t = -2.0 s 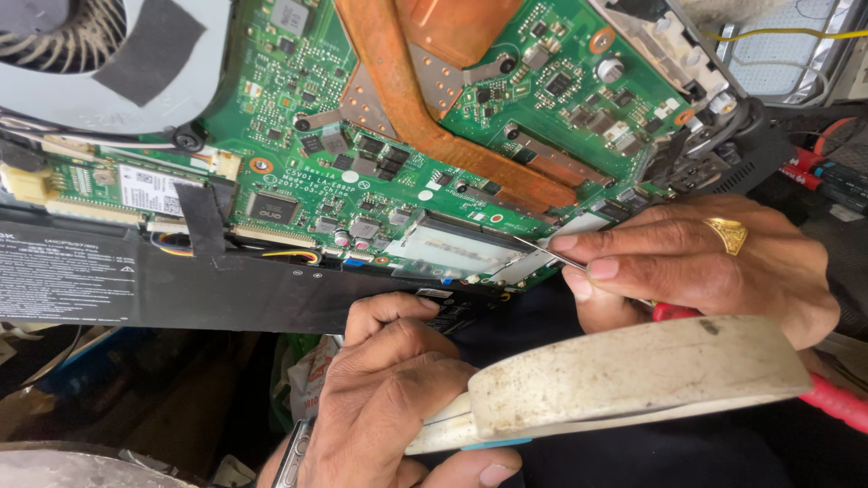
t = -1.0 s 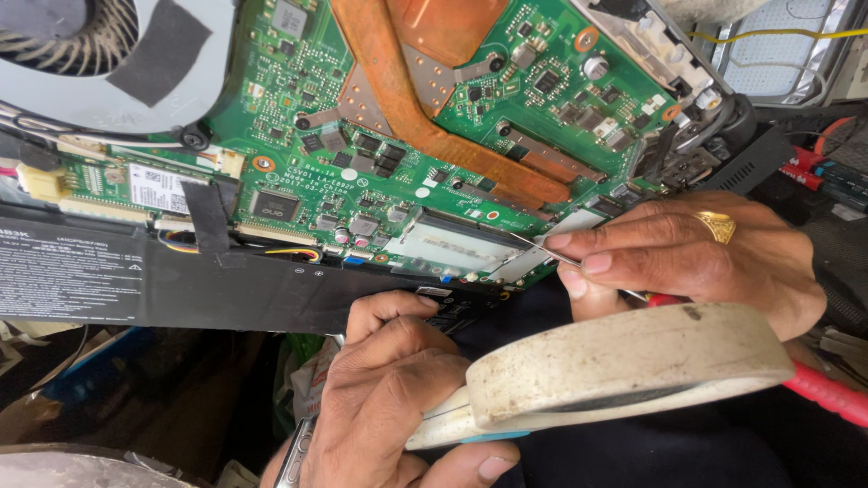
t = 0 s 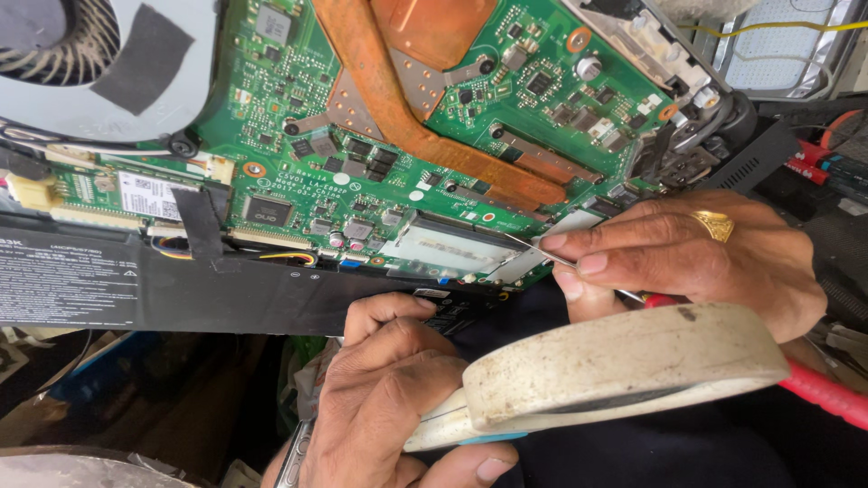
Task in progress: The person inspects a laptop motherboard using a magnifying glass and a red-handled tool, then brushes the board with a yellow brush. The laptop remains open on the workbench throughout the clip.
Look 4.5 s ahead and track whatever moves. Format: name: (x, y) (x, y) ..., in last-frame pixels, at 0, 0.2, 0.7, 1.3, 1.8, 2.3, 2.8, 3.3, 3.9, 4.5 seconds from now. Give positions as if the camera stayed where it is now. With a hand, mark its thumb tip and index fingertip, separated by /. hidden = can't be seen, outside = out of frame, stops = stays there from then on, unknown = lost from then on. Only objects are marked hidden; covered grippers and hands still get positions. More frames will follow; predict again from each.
red-handled pointed tool: (656, 300) (656, 302) (656, 302) (774, 392) (789, 376) (782, 382) (783, 369) (771, 381) (782, 364) (779, 357)
right hand: (607, 327)/(591, 252) (635, 310)/(632, 259) (551, 292)/(590, 240) (569, 330)/(593, 238) (621, 329)/(595, 277) (618, 326)/(623, 252) (627, 318)/(617, 262) (605, 331)/(604, 239) (591, 261)/(599, 301) (588, 258)/(599, 287)

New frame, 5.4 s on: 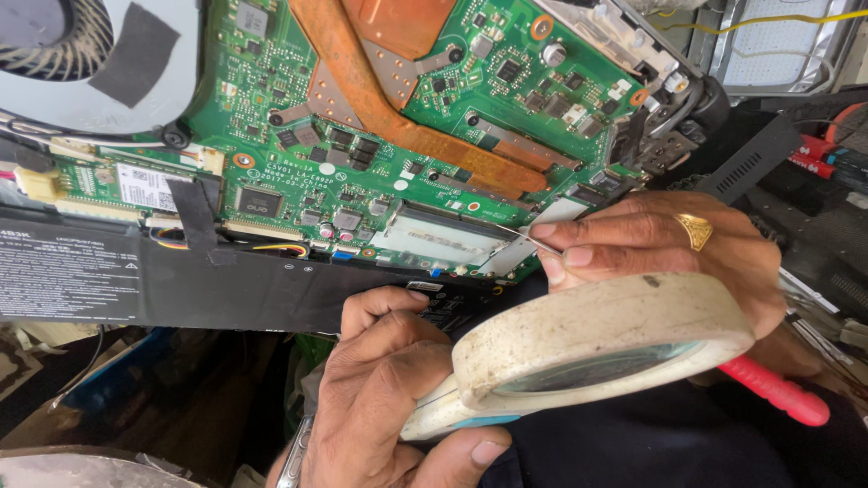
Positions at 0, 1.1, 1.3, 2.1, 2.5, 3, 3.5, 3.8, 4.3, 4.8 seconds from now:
red-handled pointed tool: (746, 373) (758, 351) (755, 332) (759, 345) (759, 342) (760, 341) (761, 344) (757, 372) (755, 341) (762, 351)
right hand: (560, 302)/(581, 248) (597, 299)/(603, 233) (597, 256)/(577, 263) (600, 303)/(577, 245) (607, 288)/(574, 248) (600, 261)/(585, 277) (612, 286)/(583, 248) (597, 324)/(590, 254) (612, 321)/(594, 257) (581, 298)/(600, 239)

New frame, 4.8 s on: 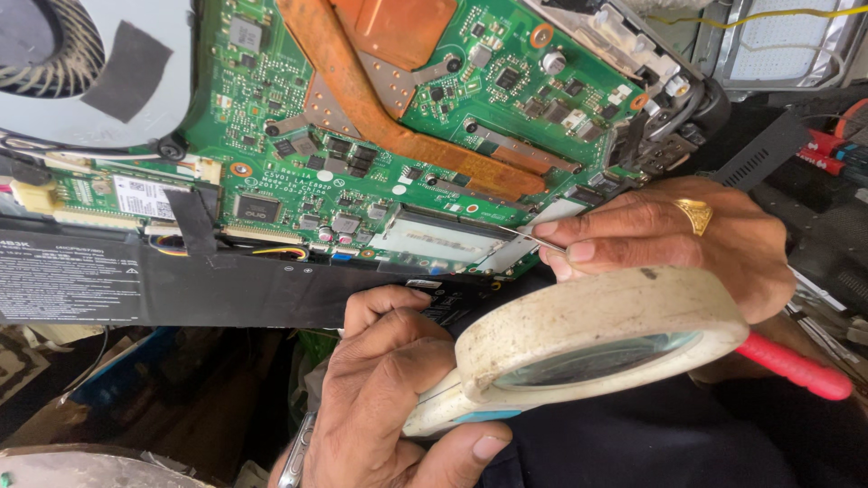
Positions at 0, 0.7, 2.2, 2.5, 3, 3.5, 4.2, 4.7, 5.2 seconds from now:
red-handled pointed tool: (762, 350) (753, 350) (746, 356) (747, 349) (751, 347) (746, 357) (748, 353) (745, 352) (750, 332)
right hand: (580, 296)/(598, 238) (581, 292)/(590, 235) (568, 300)/(563, 245) (588, 297)/(588, 248) (598, 288)/(577, 263) (556, 272)/(587, 234) (598, 299)/(587, 248) (564, 292)/(569, 252) (613, 297)/(607, 246)

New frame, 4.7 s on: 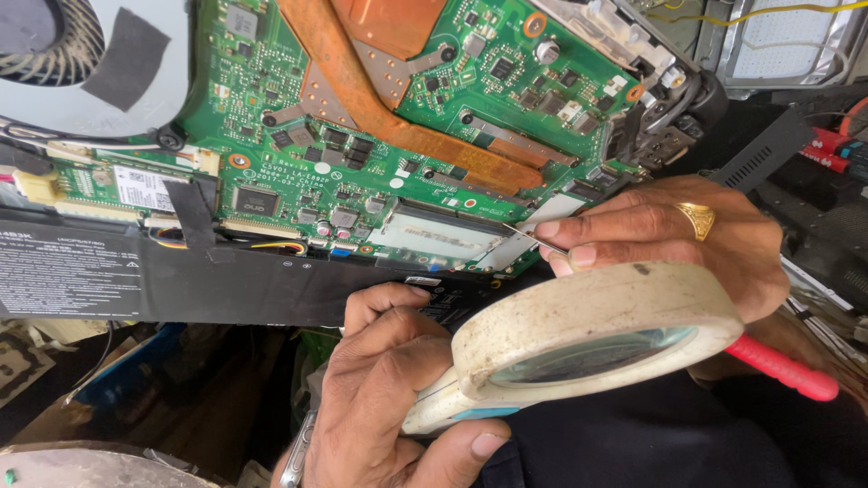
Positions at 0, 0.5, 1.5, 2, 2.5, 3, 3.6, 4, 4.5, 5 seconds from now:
red-handled pointed tool: (750, 351) (756, 331) (749, 310) (737, 294) (737, 299) (731, 292) (749, 315) (754, 323) (762, 325) (769, 345)
right hand: (566, 290)/(572, 249) (616, 294)/(610, 243) (597, 239)/(566, 242) (624, 237)/(598, 246) (615, 259)/(562, 240) (603, 248)/(570, 245) (588, 242)/(564, 254) (599, 252)/(567, 262) (624, 263)/(573, 250) (618, 267)/(571, 240)

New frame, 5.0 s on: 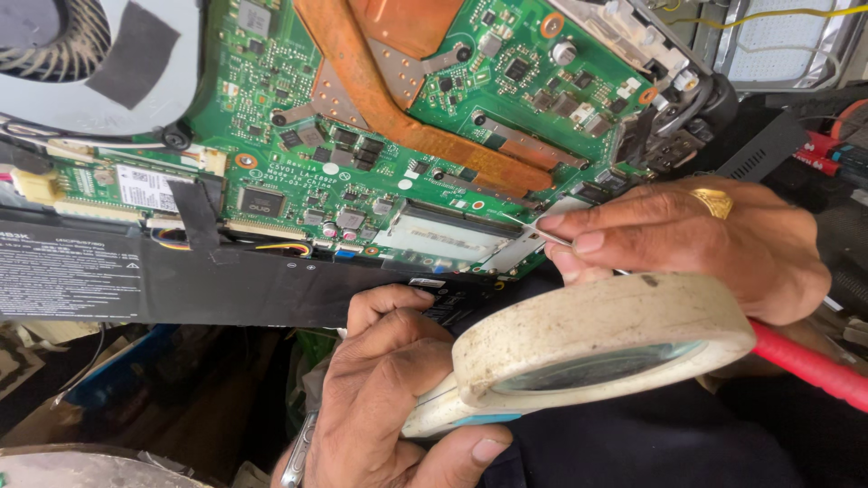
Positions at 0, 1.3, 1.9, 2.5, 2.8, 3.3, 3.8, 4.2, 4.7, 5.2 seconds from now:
white magnifying glass: (582, 348) (578, 347) (577, 350) (574, 349) (568, 351) (569, 352) (567, 350) (567, 348) (567, 346) (543, 356)
red-handled pointed tool: (773, 346) (765, 336) (766, 339) (761, 341) (755, 343) (758, 343) (756, 333) (761, 334) (760, 347) (746, 343)
left hand: (507, 439)/(465, 358) (514, 440)/(471, 359) (508, 445)/(466, 359) (510, 444)/(467, 362) (514, 446)/(466, 356) (507, 447)/(464, 357) (507, 446)/(465, 359) (508, 443)/(468, 349) (507, 438)/(467, 352) (486, 448)/(449, 359)
right hand: (621, 267)/(574, 239) (591, 252)/(582, 268) (611, 284)/(583, 231) (607, 274)/(555, 243) (639, 283)/(598, 245) (613, 289)/(580, 239) (616, 291)/(587, 244) (619, 292)/(587, 228) (622, 291)/(590, 233) (631, 280)/(579, 242)

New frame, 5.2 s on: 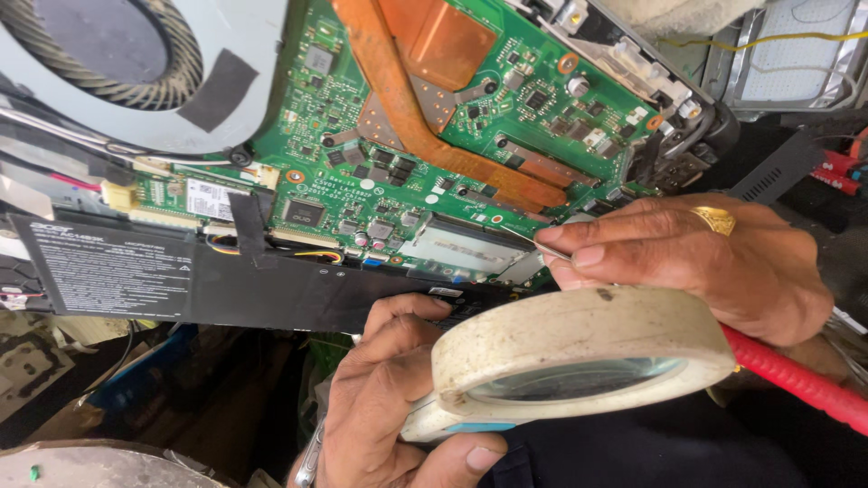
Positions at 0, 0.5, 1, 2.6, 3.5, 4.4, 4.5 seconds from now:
white magnifying glass: (560, 361) (548, 361) (538, 347) (533, 338) stops
red-handled pointed tool: (751, 357) (785, 362) (773, 358) (732, 372) (743, 367) (725, 362) (726, 360)
left hand: (504, 446)/(471, 360) (477, 456)/(440, 367) (462, 452)/(428, 370) (459, 444)/(429, 355) stops
right hand: (642, 295)/(594, 256) (589, 248)/(562, 238) (629, 309)/(562, 232) (562, 307)/(517, 248) (593, 321)/(548, 239) (548, 317)/(530, 224) (545, 314)/(535, 221)

